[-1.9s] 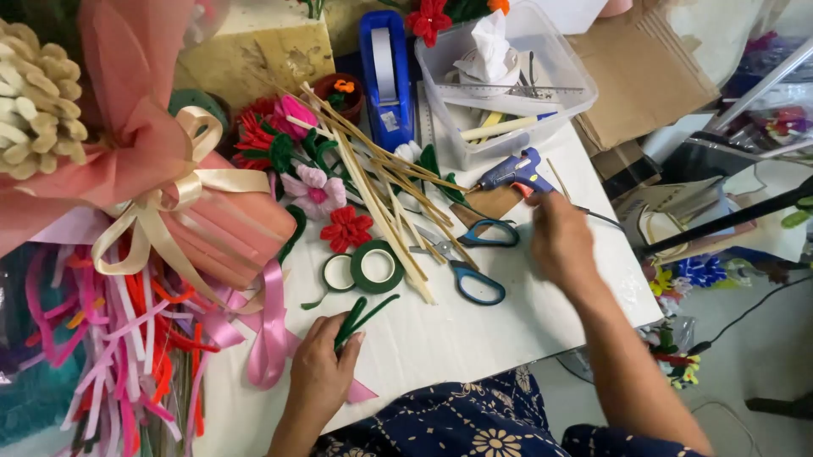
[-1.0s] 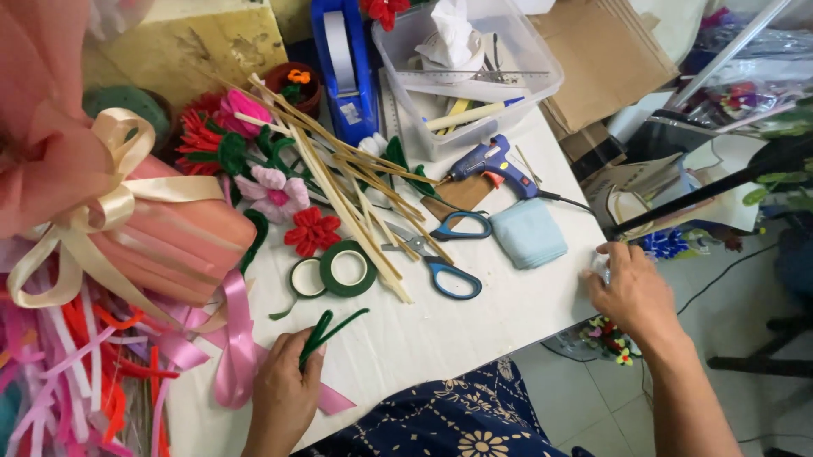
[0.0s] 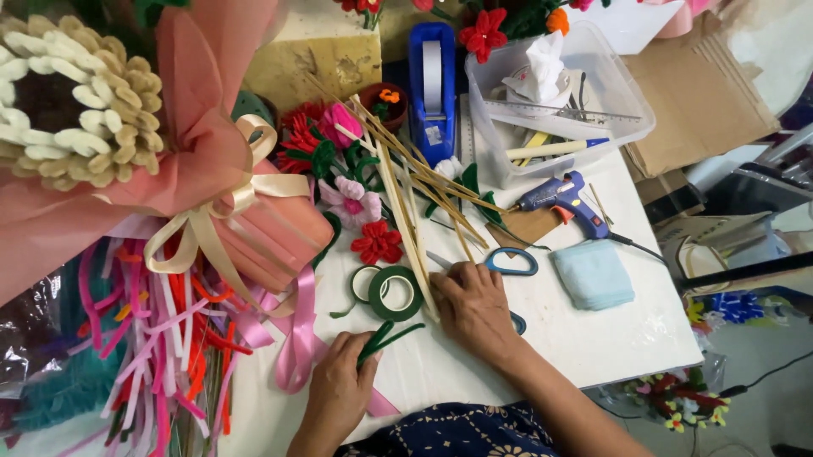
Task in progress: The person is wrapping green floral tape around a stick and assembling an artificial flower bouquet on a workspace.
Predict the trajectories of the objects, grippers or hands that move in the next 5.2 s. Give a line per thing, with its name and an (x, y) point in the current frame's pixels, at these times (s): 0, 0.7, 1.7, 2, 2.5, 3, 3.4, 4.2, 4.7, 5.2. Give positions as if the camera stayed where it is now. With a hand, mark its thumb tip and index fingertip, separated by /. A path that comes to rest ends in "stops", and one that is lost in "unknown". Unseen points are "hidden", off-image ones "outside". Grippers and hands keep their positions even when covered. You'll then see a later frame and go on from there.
bent green pipe cleaner: (379, 340) (381, 343) (382, 340) (376, 335) (391, 316) stops
bunch of bamboo sticks: (409, 193) (408, 192) (413, 201) (413, 201) (413, 203) (410, 202) (409, 204) (413, 209) (412, 211) (407, 244)
left hand: (375, 354)/(374, 335) (376, 357)/(375, 338) (378, 355)/(377, 337) (382, 344)/(376, 339) (392, 330)/(386, 308) (386, 328)/(383, 308) stops
right hand: (436, 291)/(433, 277) (442, 253)/(455, 246) (640, 186)/(639, 193) (616, 187)/(623, 186) (456, 205)/(468, 182) (441, 198)/(451, 175) (437, 206)/(462, 210) (447, 194)/(480, 165) (443, 202)/(473, 177) (369, 237)/(366, 200)

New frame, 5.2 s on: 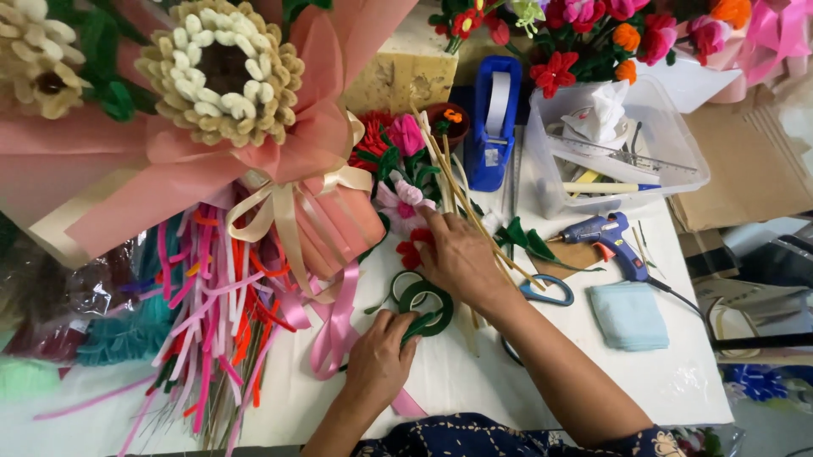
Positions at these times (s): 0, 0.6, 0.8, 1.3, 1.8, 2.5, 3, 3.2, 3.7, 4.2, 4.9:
bent green pipe cleaner: (420, 324) (420, 323) (420, 323) (421, 321) (418, 323) (414, 207) (403, 194) (409, 196) (456, 195) (430, 205) (426, 224)
pale pink pipe-cleaner flower: (404, 204) (417, 201) (428, 186) (453, 89) (426, 67) (429, 101) (431, 83) (438, 77) (432, 77) (431, 77) (412, 118)
small red pipe-cleaner flower: (414, 249) (444, 232) (469, 209) (491, 130) (448, 109) (428, 147) (435, 122) (452, 112) (480, 98) (446, 117) (429, 167)
left hand: (417, 339)/(416, 316) (415, 339)/(416, 316) (413, 339)/(417, 316) (415, 339)/(417, 314) (408, 337)/(417, 305) (424, 214)/(425, 199) (409, 214)/(414, 188) (411, 217)/(413, 200) (451, 212)/(455, 182) (429, 220)/(416, 188) (433, 239)/(411, 205)
right hand: (419, 241)/(421, 207) (462, 234)/(436, 209) (481, 212)/(454, 186) (503, 139)/(490, 111) (466, 108)/(447, 80) (450, 153)/(449, 111) (448, 203)/(453, 209) (462, 192)/(453, 203) (493, 173)/(479, 172) (454, 197)/(442, 195) (440, 232)/(441, 216)

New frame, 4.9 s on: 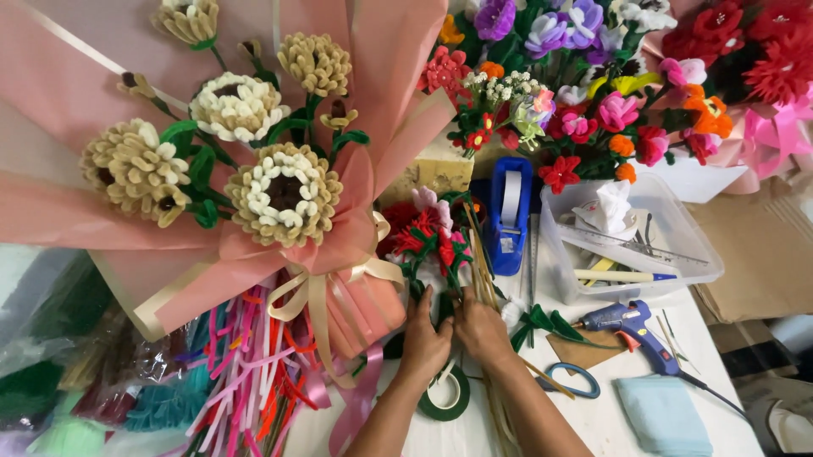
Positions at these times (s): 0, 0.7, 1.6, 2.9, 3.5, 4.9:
bent green pipe cleaner: (443, 302) (442, 303) (438, 305) (434, 307) (446, 309) (445, 343)
pale pink pipe-cleaner flower: (432, 207) (430, 210) (428, 209) (426, 180) (520, 213) (459, 230)
left hand: (449, 317)/(429, 284) (441, 314)/(442, 294) (440, 316)/(444, 294) (442, 315)/(444, 296) (458, 326)/(441, 290) (398, 435)/(396, 400)
right hand: (456, 310)/(457, 295) (458, 304)/(462, 299) (469, 251)/(469, 241) (472, 170)/(471, 159) (495, 260)/(491, 265) (577, 405)/(564, 382)

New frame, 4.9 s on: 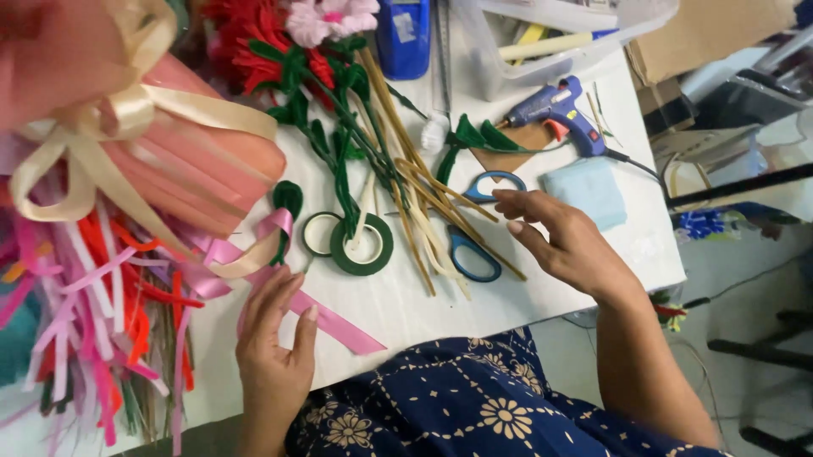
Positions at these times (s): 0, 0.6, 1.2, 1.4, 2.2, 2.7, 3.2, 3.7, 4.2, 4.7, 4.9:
large green floral tape roll: (362, 244) (362, 244) (360, 242) (360, 242) (383, 283) (383, 284) (376, 287) stops
pink satin ribbon: (318, 315) (318, 315) (318, 315) (318, 315) (318, 315) (318, 315) (318, 315) (318, 315) (289, 315) (271, 295) (270, 294)
short piece of wire: hidden hidden hidden hidden hidden (401, 216) (398, 220) (444, 210) (596, 103) (591, 108) (591, 108)
left hand: (313, 311)/(299, 277) (315, 318)/(308, 291) (323, 263)/(326, 229) (334, 266)/(325, 223) (365, 178)/(371, 176) (382, 183)/(383, 186) (383, 207)/(380, 211) (435, 240)/(437, 216) (272, 276)/(264, 258) (222, 269)/(221, 256) (221, 258)/(223, 262)
right hand: (509, 224)/(493, 201) (411, 277)/(397, 260) (377, 290)/(362, 263) (380, 281)/(373, 259) (404, 297)/(400, 285) (406, 298)/(402, 286) (416, 247)/(410, 224) (453, 199)/(447, 204) (599, 112)/(612, 123) (587, 139)/(590, 141) (568, 166)/(571, 160)

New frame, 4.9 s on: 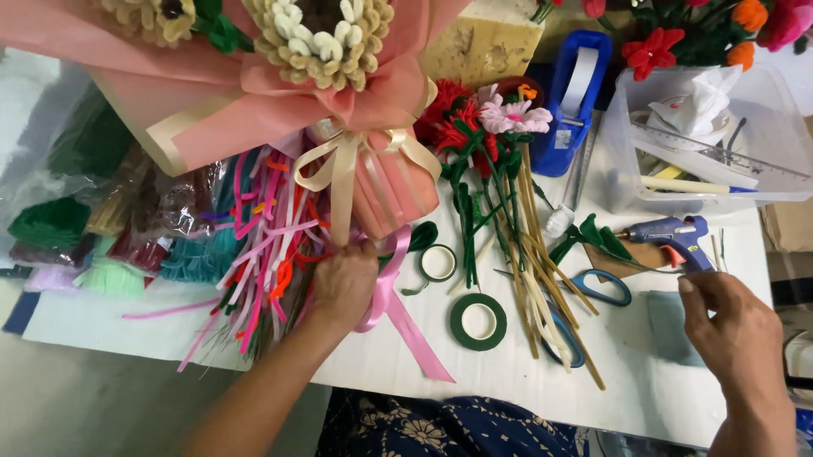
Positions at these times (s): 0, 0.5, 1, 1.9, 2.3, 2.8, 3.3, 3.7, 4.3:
pink satin ribbon: (389, 294) (419, 315) stops
thin wooden skewer: hidden hidden hidden (360, 273) (355, 289) (397, 267) (410, 266) (422, 252) (433, 257)
left hand: (363, 254)/(362, 257) (372, 277)/(374, 276) (338, 289)/(343, 284) (337, 301)/(324, 278) (334, 302)/(324, 278) (357, 293)/(358, 280) (362, 264)/(369, 271) (332, 253)/(335, 249) (366, 312)/(373, 312)
right hand: (685, 287)/(689, 283) (519, 294)/(515, 284) (396, 279)/(396, 280) (390, 276)/(393, 274) (388, 306)/(389, 307) (450, 298)/(450, 303) (463, 298)/(464, 304) (473, 300)/(471, 303) (474, 307)/(471, 310)

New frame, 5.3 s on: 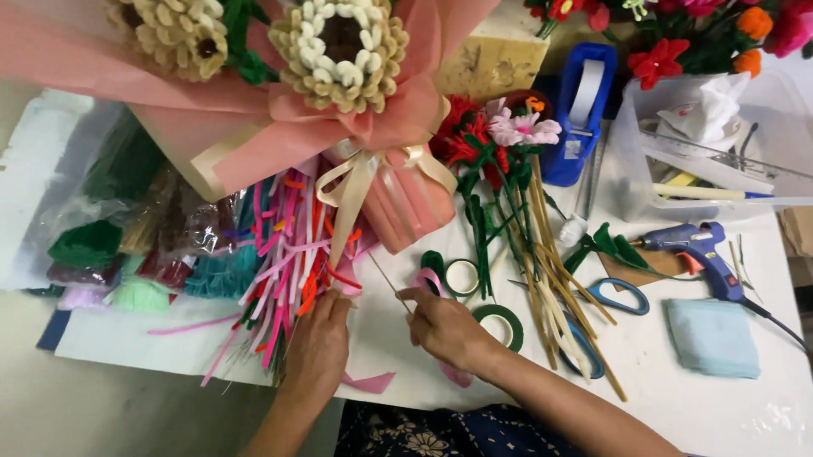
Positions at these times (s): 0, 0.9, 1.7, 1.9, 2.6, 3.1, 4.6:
pink satin ribbon: (438, 305) (438, 305) (368, 303) (346, 303) (395, 298) (428, 318) (428, 318)
single green pipe-cleaner leaf: (432, 265) (432, 265) (419, 283) (410, 291) (443, 285) stops
thin wooden skewer: (387, 279) (380, 313) stops
left hand: (339, 320)/(349, 301) (330, 327)/(356, 302) (351, 328)/(359, 315) (355, 328)/(361, 311) (357, 332)/(368, 310) (370, 336)/(379, 318) (482, 329)/(479, 298)
right hand: (415, 318)/(398, 299) (414, 343)/(403, 320) (399, 316)/(393, 275) (405, 332)/(384, 292) (402, 343)/(390, 315) (492, 286)/(501, 257) (552, 272)/(547, 266)

